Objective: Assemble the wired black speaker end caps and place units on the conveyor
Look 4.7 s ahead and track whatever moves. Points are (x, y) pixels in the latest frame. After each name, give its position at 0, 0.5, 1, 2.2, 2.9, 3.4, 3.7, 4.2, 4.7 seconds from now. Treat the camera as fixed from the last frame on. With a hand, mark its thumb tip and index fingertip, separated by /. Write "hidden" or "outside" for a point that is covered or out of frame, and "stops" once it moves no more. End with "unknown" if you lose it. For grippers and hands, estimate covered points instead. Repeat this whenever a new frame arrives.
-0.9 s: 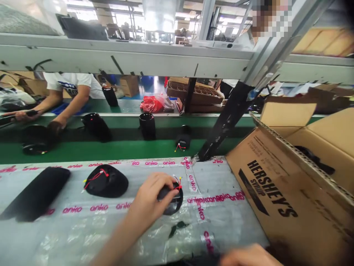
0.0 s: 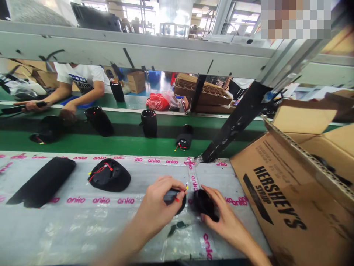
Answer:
black wired speaker body: (175, 200) (176, 202) (178, 199) (175, 198) (173, 197) (174, 197) (171, 198) (167, 200) (169, 202)
black end cap with strap: (204, 204) (200, 190) (203, 197) (198, 196) (198, 199) (193, 201) (186, 199) (179, 198) (173, 200)
left hand: (181, 193)/(186, 192) (184, 192)/(187, 195) (183, 191)/(187, 195) (179, 193)/(183, 195) (181, 201)/(183, 203) (177, 196)/(180, 201) (170, 198)/(176, 197) (177, 218)/(169, 179) (162, 206)/(164, 190)
right hand: (205, 214)/(200, 187) (210, 198)/(195, 175) (205, 204)/(198, 180) (202, 200)/(194, 181) (199, 206)/(194, 181) (191, 217)/(188, 179) (181, 221)/(184, 178) (169, 218)/(176, 179) (167, 229)/(174, 182)

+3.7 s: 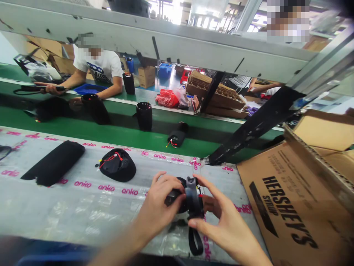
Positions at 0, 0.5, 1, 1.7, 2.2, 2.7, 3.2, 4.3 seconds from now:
black wired speaker body: (178, 195) (174, 196) (177, 199) (176, 200) (178, 203) (179, 202) (178, 200) (182, 202)
black end cap with strap: (193, 198) (188, 196) (181, 198) (177, 198) (179, 201) (180, 201) (180, 198) (184, 200)
left hand: (177, 195)/(184, 194) (182, 216)/(176, 176) (169, 201)/(172, 186) (169, 189)/(175, 177) (168, 187)/(180, 180) (169, 196)/(179, 179) (172, 190)/(179, 180) (173, 184)/(186, 181)
right hand: (188, 219)/(192, 177) (176, 215)/(185, 177) (173, 224)/(183, 180) (170, 217)/(185, 187) (193, 204)/(191, 189) (192, 206)/(193, 190) (194, 205)/(192, 190) (197, 205)/(194, 192)

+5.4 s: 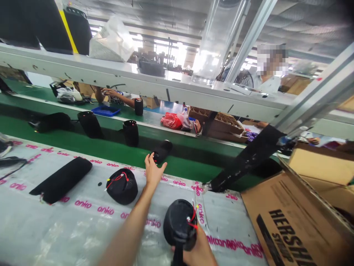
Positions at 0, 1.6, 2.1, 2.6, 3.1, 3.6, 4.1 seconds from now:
black wired speaker body: (178, 224) (190, 146) stops
black wired speaker body: (161, 151) hidden (192, 229) (187, 228) (195, 228) (200, 237) (196, 229)
black end cap with strap: (183, 220) (192, 137) stops
black end cap with strap: hidden hidden hidden (217, 249) (213, 250) (213, 258) (220, 235)
right hand: (172, 247)/(180, 213) outside unknown

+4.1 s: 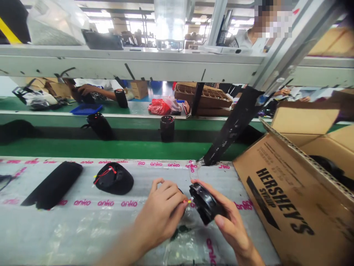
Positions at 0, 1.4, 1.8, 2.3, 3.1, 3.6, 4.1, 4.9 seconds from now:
black wired speaker body: (178, 203) (173, 204) (173, 204) (166, 205) (170, 213) (172, 211) (171, 208) (170, 211)
black end cap with strap: (206, 202) (195, 204) (200, 205) (180, 211) (172, 211) (172, 209) (171, 207) (171, 210)
left hand: (184, 201)/(187, 207) (177, 203)/(184, 202) (178, 202)/(185, 202) (170, 205)/(175, 201) (158, 205)/(168, 193) (158, 201)/(168, 191) (156, 202)/(164, 192) (161, 201)/(167, 193)
right hand: (215, 217)/(199, 185) (204, 207)/(193, 187) (207, 207)/(196, 188) (179, 235)/(183, 189) (187, 213)/(185, 195) (185, 209)/(185, 195) (183, 209)/(181, 194) (182, 210)/(180, 196)

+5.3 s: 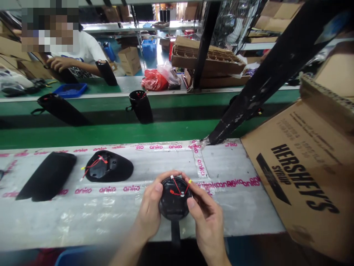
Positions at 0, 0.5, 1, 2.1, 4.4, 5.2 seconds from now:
black wired speaker body: (174, 198) (173, 225) (159, 248) (138, 231) hidden (119, 106)
black wired speaker body: (109, 166) (109, 166) (109, 166) (109, 166) hidden (180, 199)
black end cap with strap: (175, 197) hidden hidden (126, 241) hidden (107, 87)
left hand: (159, 181)/(176, 175) (158, 188)/(162, 177) (157, 186)/(173, 174) (159, 186)/(176, 176) unknown
right hand: (188, 196)/(186, 182) (186, 197)/(185, 181) (184, 213)/(186, 183) (191, 198)/(190, 180) outside unknown

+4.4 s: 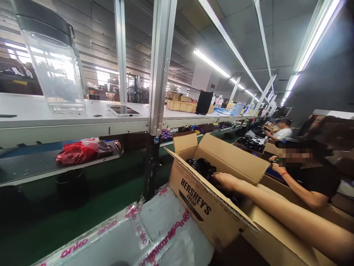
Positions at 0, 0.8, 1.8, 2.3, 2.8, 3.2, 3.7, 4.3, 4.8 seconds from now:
black end cap with strap: hidden hidden (161, 258) (154, 254) (151, 249) (148, 261) outside outside (145, 257)

